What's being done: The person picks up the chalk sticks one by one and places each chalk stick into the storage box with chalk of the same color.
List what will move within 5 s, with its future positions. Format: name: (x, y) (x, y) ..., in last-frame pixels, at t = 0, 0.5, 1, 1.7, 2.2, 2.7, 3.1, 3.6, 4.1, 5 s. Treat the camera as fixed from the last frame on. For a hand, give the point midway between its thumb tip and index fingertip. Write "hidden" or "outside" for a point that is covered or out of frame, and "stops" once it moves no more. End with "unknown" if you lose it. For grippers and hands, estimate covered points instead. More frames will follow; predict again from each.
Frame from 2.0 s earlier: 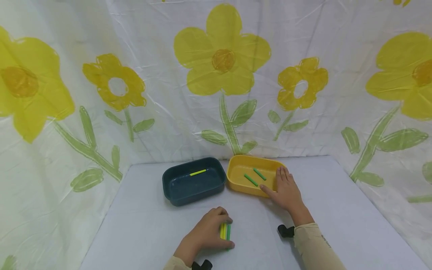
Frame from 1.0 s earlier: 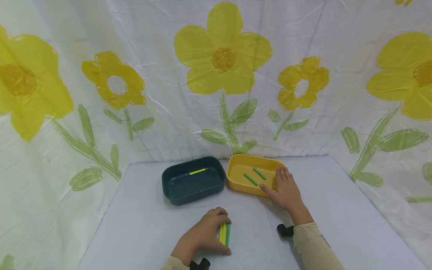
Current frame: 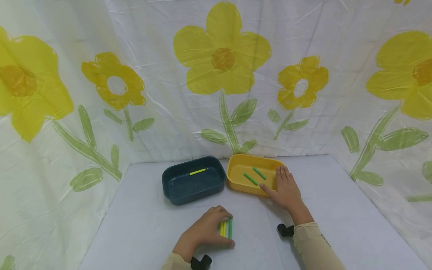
green chalk stick: (230, 229) (231, 222) (231, 212) (235, 201) (237, 193) (237, 187) (233, 177) (237, 174) (237, 175) (235, 178)
left hand: (232, 231) (233, 224) (233, 213) (237, 201) (239, 193) (238, 187) (234, 178) (238, 175) stops

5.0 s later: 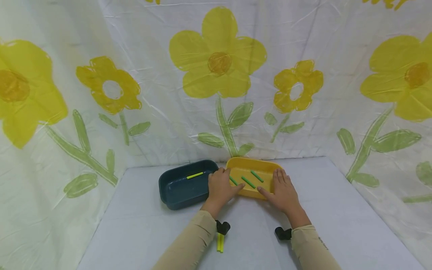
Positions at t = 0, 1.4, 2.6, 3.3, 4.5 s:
green chalk stick: (233, 181) (242, 179) stops
left hand: (234, 177) (232, 186) (198, 186) (179, 181) (179, 184)

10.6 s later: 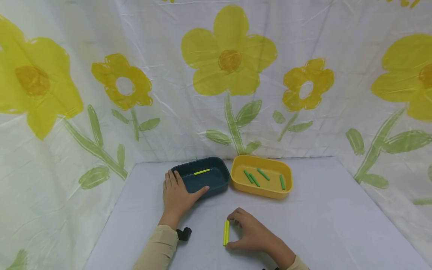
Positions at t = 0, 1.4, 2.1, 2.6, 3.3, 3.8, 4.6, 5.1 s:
yellow chalk stick: (227, 232) (237, 191) (232, 178) (224, 178) (222, 178) (218, 183) (192, 181) (192, 181)
right hand: (223, 233) (234, 193) (229, 180) (221, 180) stops

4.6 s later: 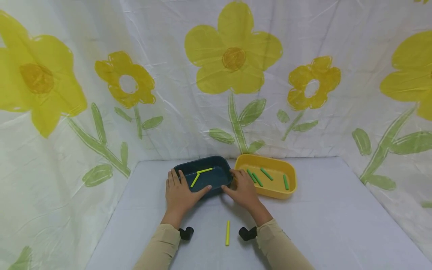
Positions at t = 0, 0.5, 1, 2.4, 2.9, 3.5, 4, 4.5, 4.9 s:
yellow chalk stick: (227, 232) (227, 232) (227, 232) (227, 232) (227, 232) (228, 231) (227, 230) (226, 227) (226, 218)
right hand: (223, 179) (224, 180) (224, 190) (220, 229) (221, 235) (222, 233) (223, 232) (223, 229) (223, 220)

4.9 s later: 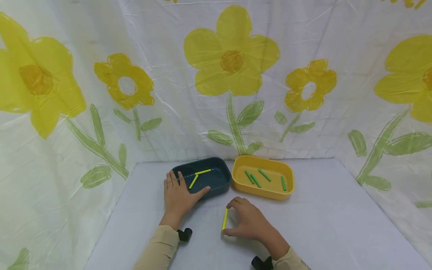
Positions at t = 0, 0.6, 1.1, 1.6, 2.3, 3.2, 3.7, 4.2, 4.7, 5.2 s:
yellow chalk stick: (225, 219) (226, 201) (226, 191) (226, 185) (227, 180) (226, 179) (225, 179) (224, 180) (205, 174) (205, 174)
right hand: (221, 221) (223, 202) (222, 193) (223, 186) (225, 181) stops

